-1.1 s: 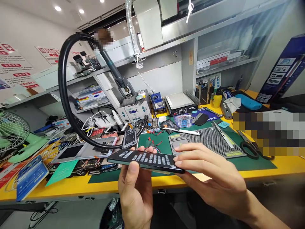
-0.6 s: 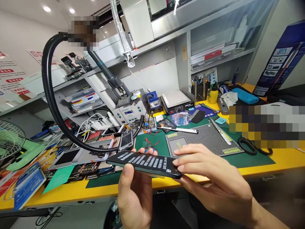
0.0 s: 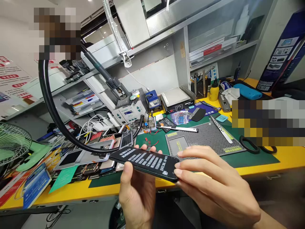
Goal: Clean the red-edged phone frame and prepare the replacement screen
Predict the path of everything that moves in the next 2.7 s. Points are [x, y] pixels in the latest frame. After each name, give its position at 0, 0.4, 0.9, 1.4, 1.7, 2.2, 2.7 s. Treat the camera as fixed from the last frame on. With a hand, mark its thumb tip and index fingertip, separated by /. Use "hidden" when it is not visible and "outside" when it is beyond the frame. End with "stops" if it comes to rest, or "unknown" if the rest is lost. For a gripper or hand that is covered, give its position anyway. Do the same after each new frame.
black smartphone: [145, 163] [148, 164] [152, 161] [153, 162] [156, 163] [158, 166] [160, 169]
printed protective screen film: [145, 161] [147, 163] [152, 160] [152, 162] [155, 163] stops
left hand: [127, 159]/[137, 147] [126, 151]/[144, 137] [134, 145]/[154, 135] [142, 146]/[161, 139] [143, 145]/[164, 140] [141, 145]/[165, 141] [141, 148]/[165, 143]
right hand: [180, 175]/[175, 177] [162, 200]/[161, 197] [149, 193]/[152, 211] [175, 180]/[166, 178] [171, 177]/[172, 187] [170, 179]/[177, 188] [170, 167]/[176, 179]

